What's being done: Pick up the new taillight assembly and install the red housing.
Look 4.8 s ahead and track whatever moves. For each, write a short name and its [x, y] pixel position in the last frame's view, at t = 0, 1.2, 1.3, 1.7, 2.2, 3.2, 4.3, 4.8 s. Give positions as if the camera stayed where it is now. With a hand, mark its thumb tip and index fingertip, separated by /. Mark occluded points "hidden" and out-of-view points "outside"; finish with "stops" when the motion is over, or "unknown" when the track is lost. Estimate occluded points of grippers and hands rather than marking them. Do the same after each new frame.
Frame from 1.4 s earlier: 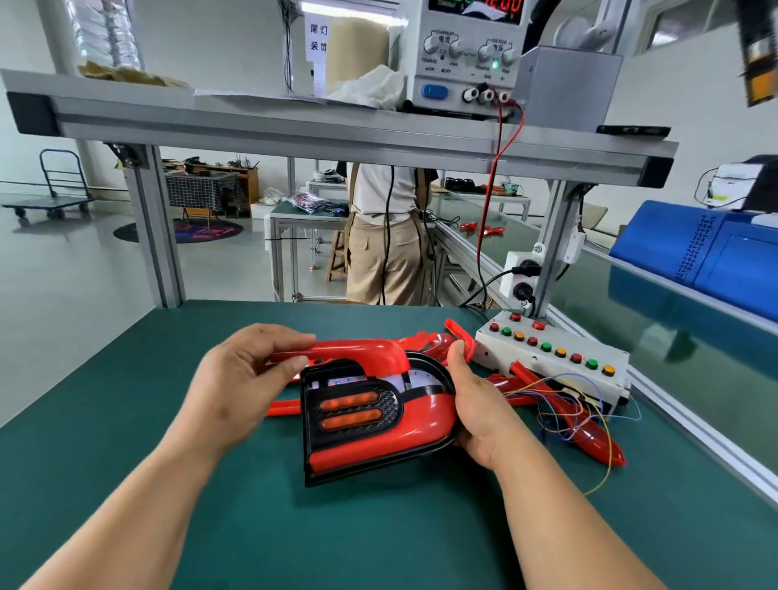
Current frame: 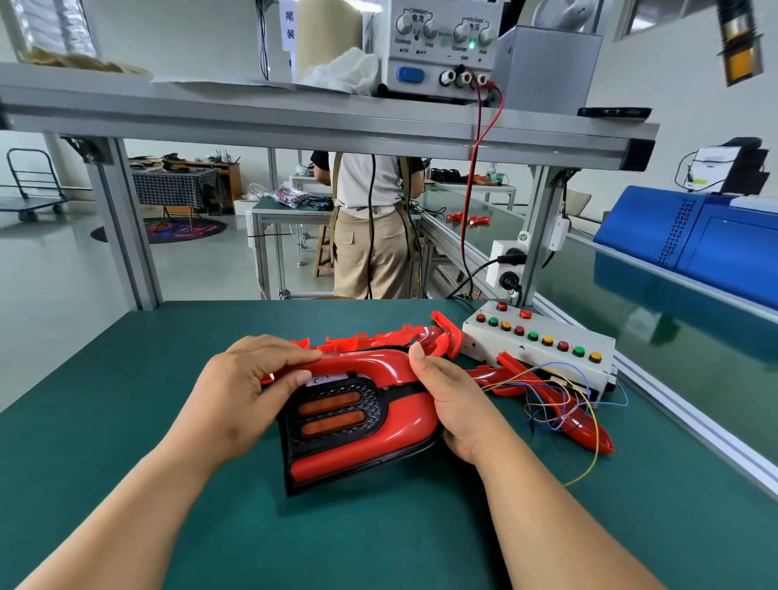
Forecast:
red and black taillight assembly: [362, 416] [343, 407] [343, 407] [342, 406] [344, 403] [353, 392] [350, 393] [355, 373]
curved red housing piece: [359, 364] [345, 363] [345, 364] [344, 364] [343, 364] [357, 360] [353, 358] [359, 336]
left hand: [302, 380]/[321, 357] [296, 349]/[303, 353] [296, 349]/[303, 356] [296, 349]/[300, 359] [278, 350]/[306, 361] [351, 435]/[358, 406] [332, 423]/[340, 412] [311, 389]/[323, 367]
right hand: [402, 348]/[384, 370] [383, 358]/[381, 359] [385, 360]/[382, 358] [382, 351]/[383, 360] [385, 348]/[384, 361] [416, 330]/[389, 358] [382, 380]/[378, 364] [393, 359]/[386, 348]

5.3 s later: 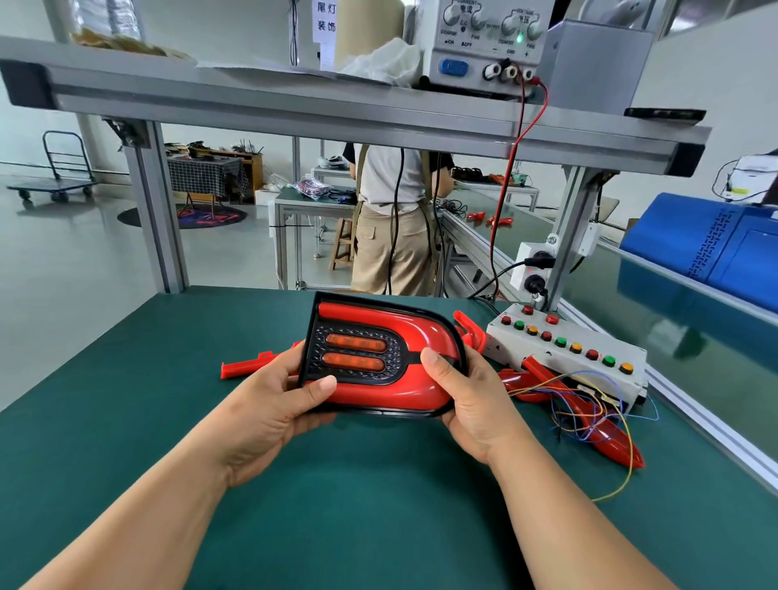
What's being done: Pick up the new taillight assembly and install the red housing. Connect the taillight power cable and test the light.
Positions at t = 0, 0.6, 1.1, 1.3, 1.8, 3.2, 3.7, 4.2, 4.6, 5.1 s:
red and black taillight assembly: [381, 358] [378, 352] [378, 348] [379, 344] [377, 351] [371, 385] [368, 435] stops
curved red housing piece: [390, 321] [391, 318] [392, 313] [393, 308] [388, 316] [379, 349] [377, 394] stops
white test connector with colored wires: hidden hidden hidden hidden hidden hidden hidden [475, 401] [465, 394] [454, 363]
left hand: [335, 384]/[348, 348] [330, 369]/[343, 341] [323, 371]/[338, 334] [325, 369]/[341, 334] [311, 377]/[331, 340] [300, 407]/[325, 379] [284, 469]/[315, 391] [296, 394]/[305, 372] [292, 361]/[284, 350] [280, 320]/[274, 301]
right hand: [422, 356]/[417, 337] [432, 347]/[415, 339] [415, 377]/[419, 335] [415, 374]/[420, 331] [420, 371]/[417, 343] [461, 322]/[406, 377] [430, 351]/[431, 390] [523, 351]/[509, 361] [466, 382]/[475, 392] [461, 354]/[461, 362]

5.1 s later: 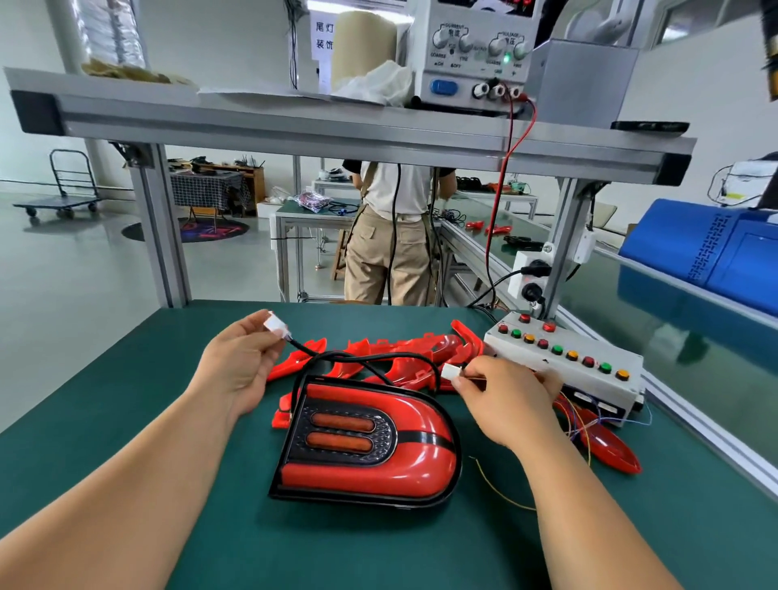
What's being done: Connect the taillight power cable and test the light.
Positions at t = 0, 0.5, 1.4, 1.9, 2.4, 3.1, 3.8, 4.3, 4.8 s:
red and black taillight assembly: [368, 440] [370, 442] [361, 449] [358, 448] [357, 447] [360, 441] [373, 442] [375, 438] [376, 421]
curved red housing piece: [377, 401] [377, 401] [377, 401] [377, 401] [377, 401] [377, 401] [379, 402] [376, 400] [372, 384]
white test connector with colored wires: [451, 372] [449, 343] [441, 309] [458, 312] [451, 323] [438, 349] [427, 383] stops
left hand: [280, 333]/[274, 315] [265, 300]/[256, 283] [364, 268]/[381, 267] [436, 301]/[438, 319] [438, 313]/[434, 328] [343, 309]/[363, 299] [298, 377]/[323, 370] [297, 384]/[318, 379] [293, 374]/[314, 372]
right hand: [458, 363]/[459, 371] [462, 341]/[464, 352] [442, 318]/[443, 324] [449, 323]/[451, 332] [447, 328]/[449, 341] [437, 355]/[434, 357] [447, 337]/[490, 327] [456, 342]/[495, 330] [470, 347]/[512, 340]

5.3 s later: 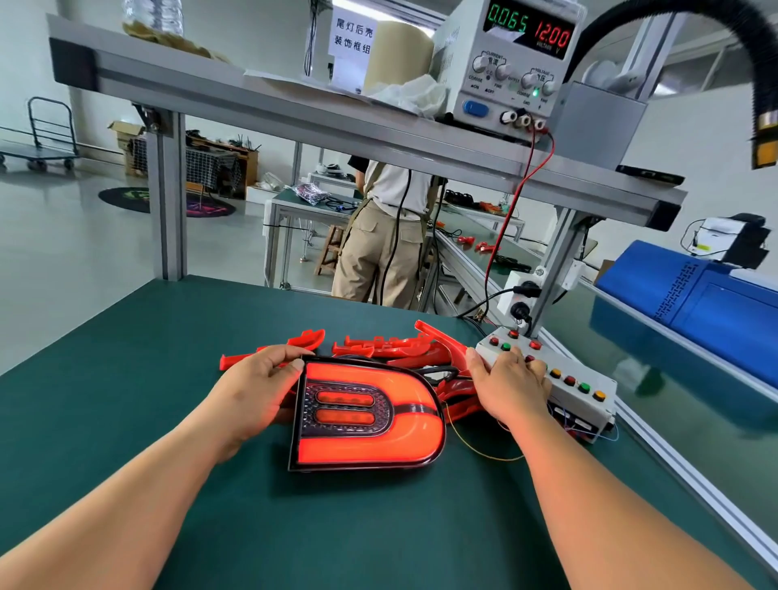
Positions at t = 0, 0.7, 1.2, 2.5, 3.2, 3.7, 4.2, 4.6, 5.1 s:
right hand: [471, 349]/[507, 355] [481, 360]/[515, 361] [516, 381]/[562, 400] [515, 380]/[563, 397] [515, 380]/[557, 400] [492, 365]/[526, 360] [471, 363]/[513, 351] stops

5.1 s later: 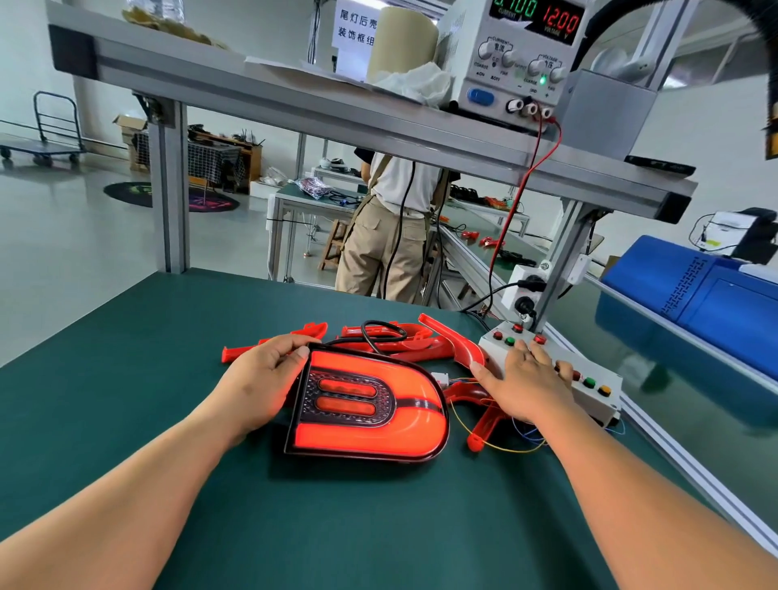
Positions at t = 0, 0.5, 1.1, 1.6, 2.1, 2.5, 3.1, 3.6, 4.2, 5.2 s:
white test connector with colored wires: [441, 380] [441, 380] [441, 380] [441, 380] [441, 380] [441, 380] [441, 380] [441, 380] [441, 380] [456, 373]
right hand: [474, 362]/[514, 343] [470, 364]/[508, 346] [454, 354]/[490, 330] [454, 355]/[490, 333] [453, 361]/[486, 343] [453, 361]/[487, 342] [453, 361]/[485, 347] [455, 354]/[473, 361] [438, 374]/[438, 376] [426, 368]/[427, 349]

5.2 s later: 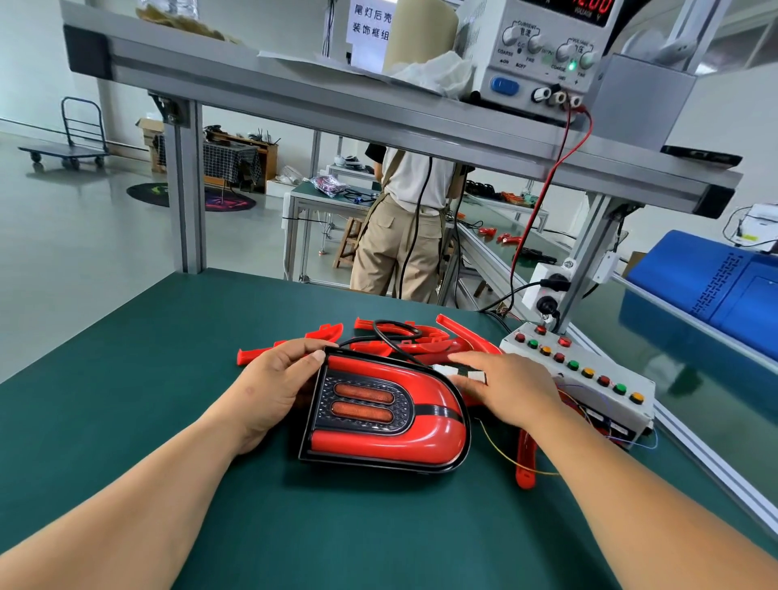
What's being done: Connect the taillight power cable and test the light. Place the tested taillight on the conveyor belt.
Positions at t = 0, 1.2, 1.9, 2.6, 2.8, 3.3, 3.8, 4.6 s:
red and black taillight assembly: [384, 411] [385, 414] [382, 412] [342, 278] [336, 295] [358, 341] [464, 356] outside
curved red housing piece: [395, 375] [397, 375] [395, 372] [389, 273] [381, 290] [394, 333] [508, 354] outside
left hand: [321, 353]/[339, 350] [321, 351]/[340, 346] [319, 343]/[338, 336] [318, 325]/[367, 324] [275, 304]/[339, 308] [299, 310]/[357, 325] [407, 317]/[443, 306] [746, 347]/outside
right hand: [446, 372]/[446, 351] [365, 326]/[387, 331] [364, 348]/[383, 376] [394, 254]/[352, 277] [387, 273]/[346, 286] [426, 340]/[394, 345] [517, 358]/[483, 359] outside

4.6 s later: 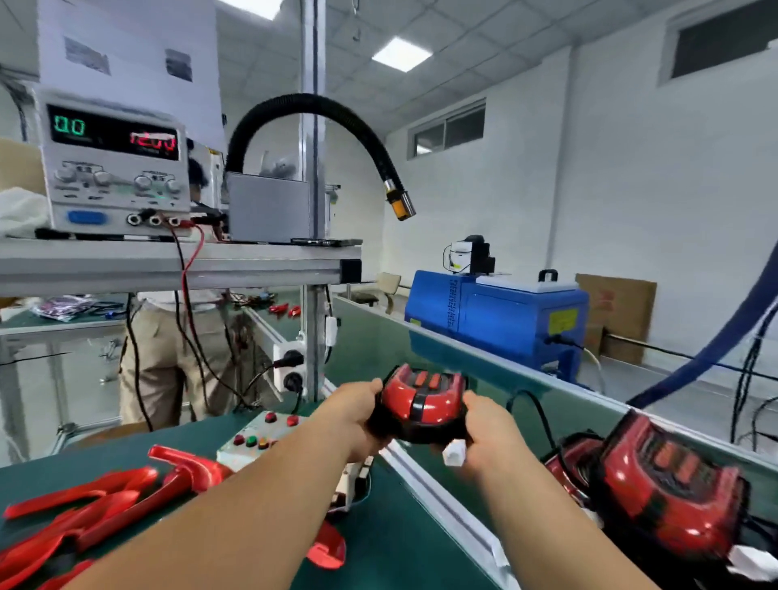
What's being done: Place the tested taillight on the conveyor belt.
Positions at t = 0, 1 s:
red and black taillight assembly: [422, 404] [413, 377]
curved red housing piece: [449, 397] [438, 374]
left hand: [385, 383]/[404, 389] [371, 375]/[386, 360]

